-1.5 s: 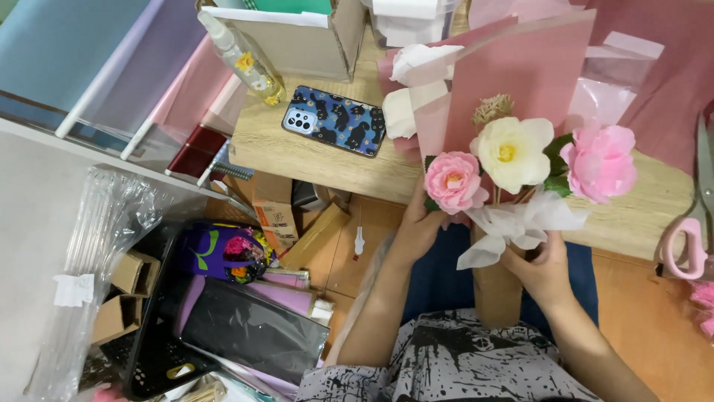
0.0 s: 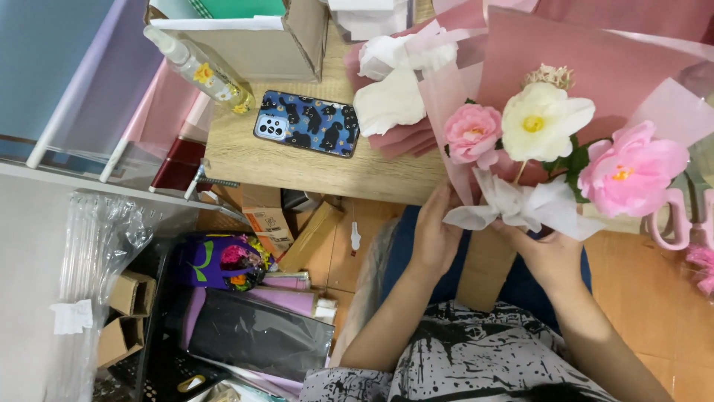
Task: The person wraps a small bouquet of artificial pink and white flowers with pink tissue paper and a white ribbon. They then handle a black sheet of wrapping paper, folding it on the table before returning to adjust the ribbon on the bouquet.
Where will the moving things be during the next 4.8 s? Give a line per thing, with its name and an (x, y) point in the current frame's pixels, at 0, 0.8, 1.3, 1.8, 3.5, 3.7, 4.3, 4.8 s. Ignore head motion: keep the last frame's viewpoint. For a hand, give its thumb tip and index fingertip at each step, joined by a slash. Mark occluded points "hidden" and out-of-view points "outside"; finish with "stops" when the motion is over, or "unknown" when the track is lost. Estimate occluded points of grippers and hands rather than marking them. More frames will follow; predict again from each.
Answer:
pink and white flower bouquet with cardboard handle: (524, 179) (547, 191) (571, 176) (552, 166) (583, 101) stops
left hand: (445, 186)/(460, 165) (501, 226)/(486, 185) (520, 227)/(506, 185) (529, 194)/(510, 180) outside outside outside outside
right hand: (488, 219)/(523, 186) (518, 230)/(539, 198) (538, 212)/(571, 185) (536, 212)/(565, 182) outside outside outside outside

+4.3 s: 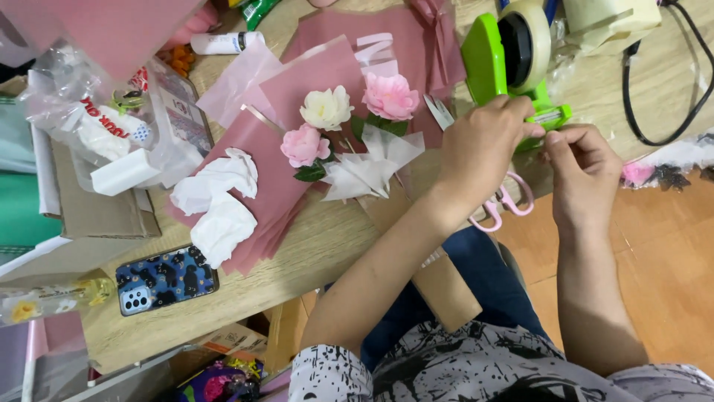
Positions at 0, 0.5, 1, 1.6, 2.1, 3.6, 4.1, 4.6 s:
strip of clear tape: (544, 134) (481, 209) (351, 222) (352, 206) (352, 193) (349, 195) stops
left hand: (544, 131)/(516, 127) (478, 219)/(469, 180) (341, 226)/(340, 223) (343, 207)/(337, 206) (345, 197)/(330, 196) (338, 199)/(318, 190) (334, 205)/(304, 183) (353, 224)/(339, 202)
right hand: (551, 134)/(552, 144) (485, 207)/(486, 207) (380, 220)/(371, 215) (382, 207)/(382, 199) (380, 195)/(385, 196) (372, 191)/(388, 175) (379, 192)/(383, 179) (388, 200)/(371, 189)

